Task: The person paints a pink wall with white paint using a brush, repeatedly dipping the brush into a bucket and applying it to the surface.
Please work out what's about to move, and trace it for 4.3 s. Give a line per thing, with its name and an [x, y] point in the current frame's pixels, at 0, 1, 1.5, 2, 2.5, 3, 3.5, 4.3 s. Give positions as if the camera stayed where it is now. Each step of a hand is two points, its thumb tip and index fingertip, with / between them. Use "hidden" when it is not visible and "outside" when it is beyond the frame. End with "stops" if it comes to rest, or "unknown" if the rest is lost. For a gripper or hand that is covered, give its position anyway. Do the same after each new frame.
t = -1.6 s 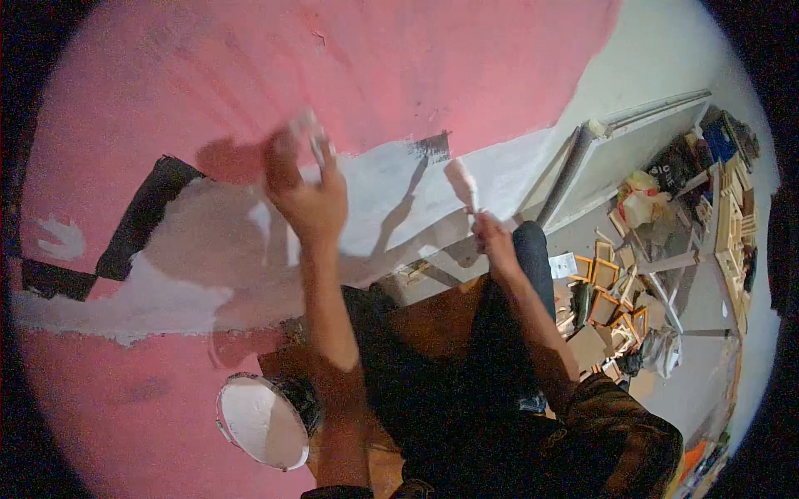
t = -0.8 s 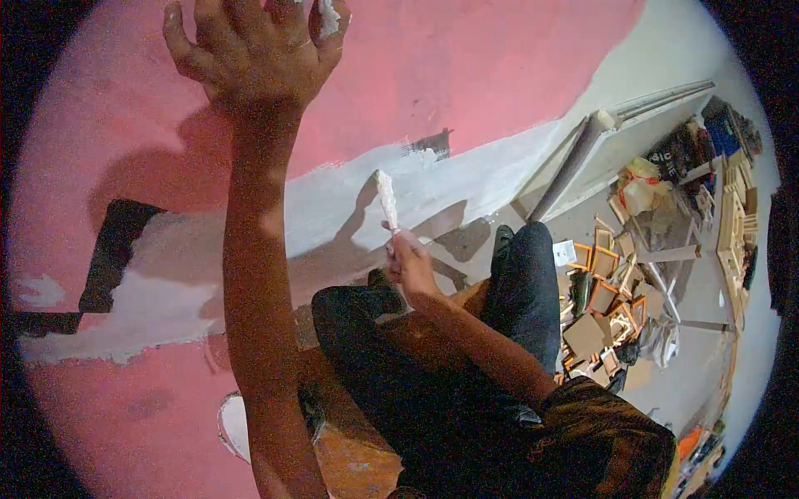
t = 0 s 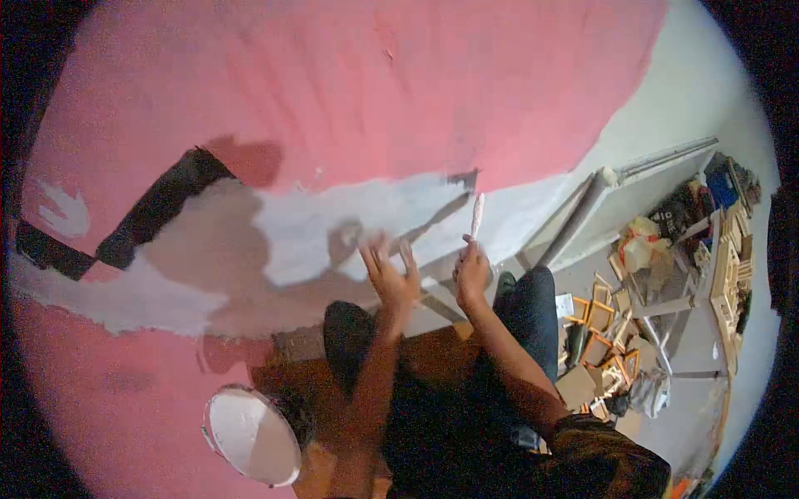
paintbrush coated in white paint: [477, 222] [364, 253] [538, 213] [361, 268] [530, 210] [381, 264] [515, 199] [483, 206]
left hand: [404, 245]/[385, 232] [422, 303]/[411, 294] [433, 305]/[422, 292] [429, 308]/[417, 296] [440, 303]/[437, 294] [437, 308]/[433, 302] [438, 305]/[436, 297] [433, 306]/[429, 300]
right hand: [471, 244]/[459, 239] [372, 273]/[370, 276] [536, 224]/[527, 223] [376, 285]/[375, 287] [532, 220]/[523, 220] [404, 274]/[402, 281] [515, 216]/[504, 212] [491, 219]/[480, 222]

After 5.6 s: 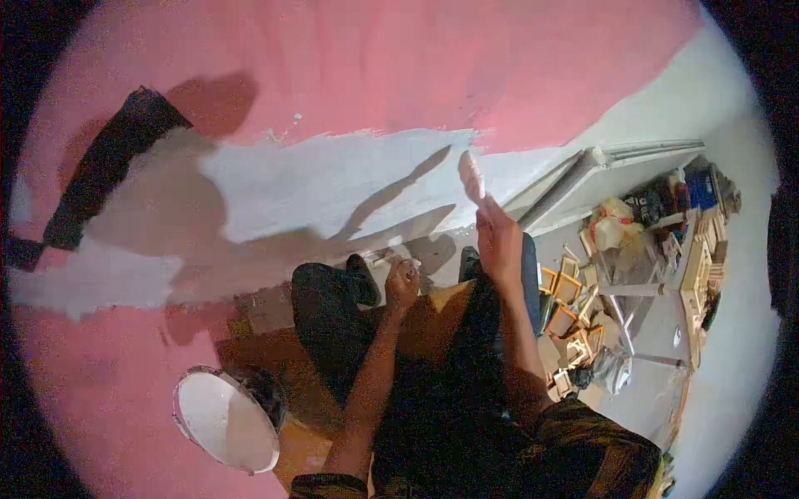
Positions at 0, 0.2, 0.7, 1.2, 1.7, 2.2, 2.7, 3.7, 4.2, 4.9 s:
paintbrush coated in white paint: [474, 187] [428, 165] [452, 198] [295, 217] [497, 172] [368, 186] [514, 165] [565, 184] [436, 183] [438, 176]
left hand: [414, 267]/[410, 260] [419, 266]/[415, 261] [417, 266]/[414, 260] [419, 267]/[416, 261] [412, 265]/[409, 261] [412, 262]/[409, 255] [403, 270]/[395, 259] [450, 245]/[444, 237] [363, 223]/[358, 220] [511, 72]/[541, 63]
right hand: [481, 214]/[485, 198] [419, 195]/[422, 188] [461, 223]/[460, 208] [311, 249]/[309, 230] [499, 197]/[503, 187] [366, 221]/[370, 206] [519, 185]/[521, 180] [564, 198]/[559, 204] [446, 207]/[442, 193] [453, 201]/[454, 188]

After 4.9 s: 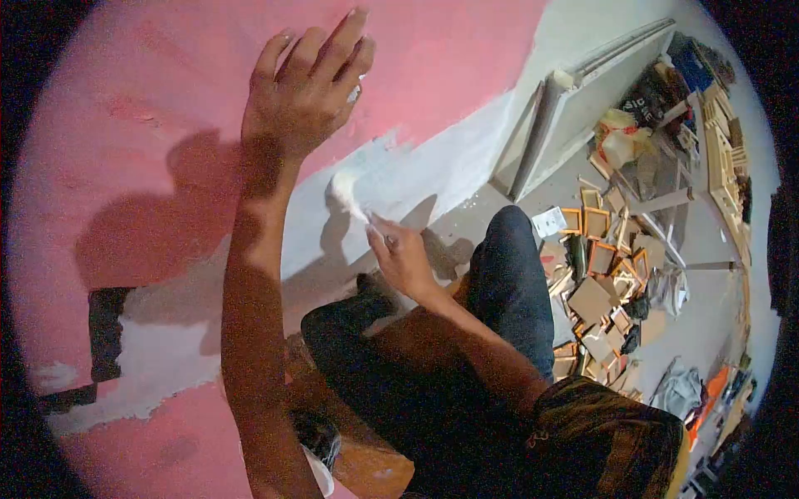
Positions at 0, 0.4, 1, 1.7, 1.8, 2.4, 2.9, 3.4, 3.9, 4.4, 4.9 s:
paintbrush coated in white paint: [355, 208] [385, 189] [415, 175] [363, 244] [392, 213] [404, 183] [348, 230] [340, 235] [323, 279] [506, 252] [280, 368]
left hand: [344, 74]/[367, 41] [344, 79]/[365, 45] [345, 79]/[363, 49] [356, 75]/[354, 53] [354, 74]/[352, 52] [356, 78]/[352, 56] [350, 78]/[356, 54] [343, 77]/[352, 52] [347, 89]/[352, 57] [365, 299]/[334, 288] [279, 432]/[265, 425]
right hand: [378, 228]/[379, 210] [396, 208]/[395, 196] [424, 199]/[422, 194] [390, 247]/[392, 250] [408, 236]/[408, 240] [408, 210]/[409, 202] [380, 242]/[377, 230] [365, 246]/[367, 235] [330, 282]/[334, 269] [512, 276]/[512, 266] [303, 386]/[296, 366]

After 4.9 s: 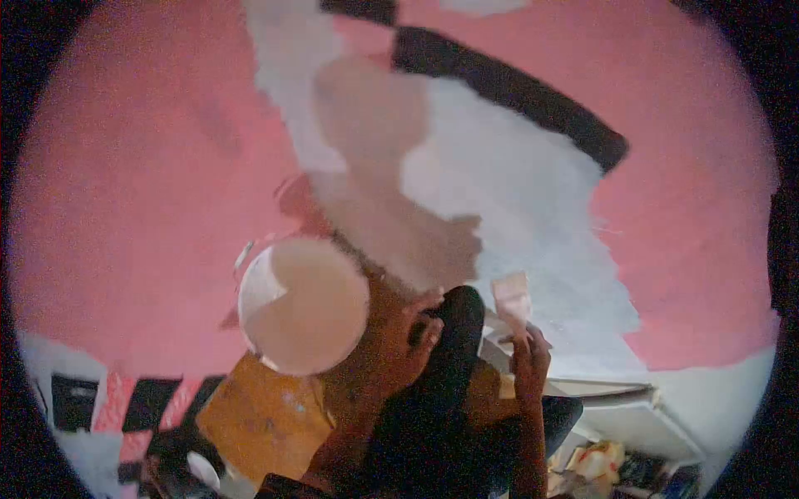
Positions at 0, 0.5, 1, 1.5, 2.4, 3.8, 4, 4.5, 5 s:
paintbrush coated in white paint: [516, 311] [328, 300] [324, 301] [359, 294] [426, 289] [622, 352] [615, 342] [623, 348] [625, 338]
left hand: [433, 323]/[431, 302] [255, 309]/[238, 299] [262, 308]/[246, 294] [261, 308]/[245, 297] [391, 313]/[373, 290] [697, 306]/[717, 302] [696, 289]/[715, 289] [698, 306]/[719, 308] [698, 304]/[719, 305]
right hand: [513, 339]/[521, 325] [332, 300]/[344, 297] [330, 302]/[339, 298] [374, 316]/[382, 309] [427, 316]/[415, 314] [615, 360]/[615, 357] [608, 357]/[608, 353] [615, 359]/[617, 357] [618, 352]/[619, 347]

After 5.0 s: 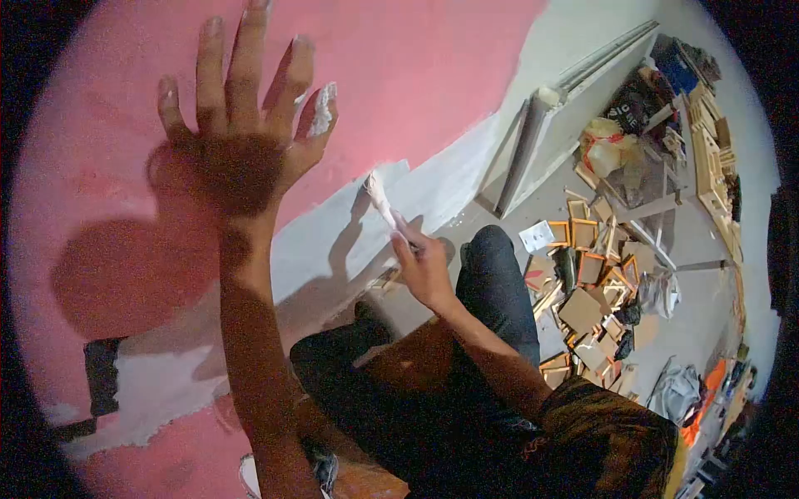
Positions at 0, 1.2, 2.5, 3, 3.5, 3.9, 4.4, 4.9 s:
paintbrush coated in white paint: [385, 208] [378, 208] [370, 236] [356, 264] [313, 325] [415, 260] [390, 277] [390, 277]
left hand: [317, 88]/[314, 30] [316, 89]/[314, 34] [316, 90]/[308, 36] [310, 88]/[304, 36] [299, 110]/[281, 73] [349, 438]/[340, 432] [379, 449]/[377, 447] [383, 447]/[380, 444]
right hand: [397, 234]/[398, 216] [388, 239]/[389, 223] [387, 262]/[387, 245] [373, 286]/[371, 273] [333, 344]/[331, 332] [427, 278]/[427, 259] [402, 292]/[400, 277] [401, 291]/[401, 281]

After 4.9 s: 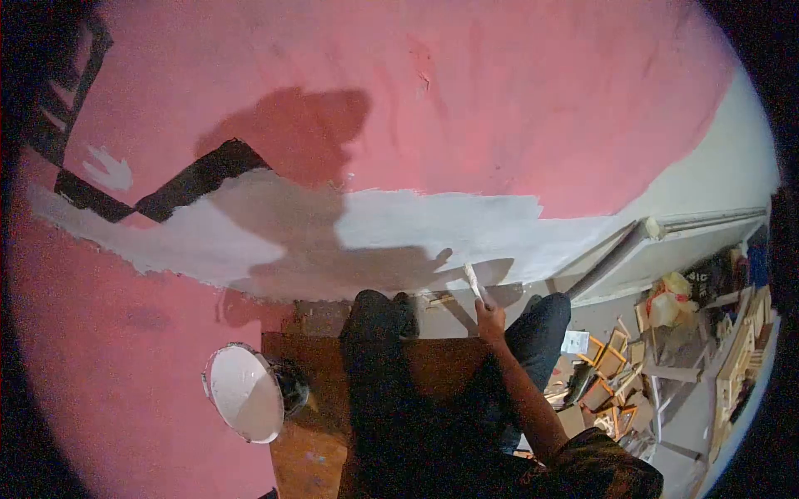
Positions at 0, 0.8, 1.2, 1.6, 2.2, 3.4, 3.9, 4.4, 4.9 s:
paintbrush coated in white paint: [474, 284] [476, 288] [479, 281] [473, 251] [406, 233] [386, 239] [557, 250] [366, 262] [502, 249]
left hand: [362, 415]/[360, 412] [366, 397]/[363, 392] [357, 397]/[353, 392] [326, 331]/[323, 320] [430, 71]/[425, 39] [428, 69]/[426, 40] [416, 66]/[418, 39] [418, 73]/[428, 42] [400, 61]/[412, 36]
right hand: [476, 299]/[479, 293] [473, 298]/[476, 288] [478, 294]/[482, 284] [476, 272]/[482, 254] [416, 255]/[424, 239] [395, 263]/[395, 256] [550, 264]/[552, 256] [378, 285]/[381, 275] [486, 267]/[491, 266]

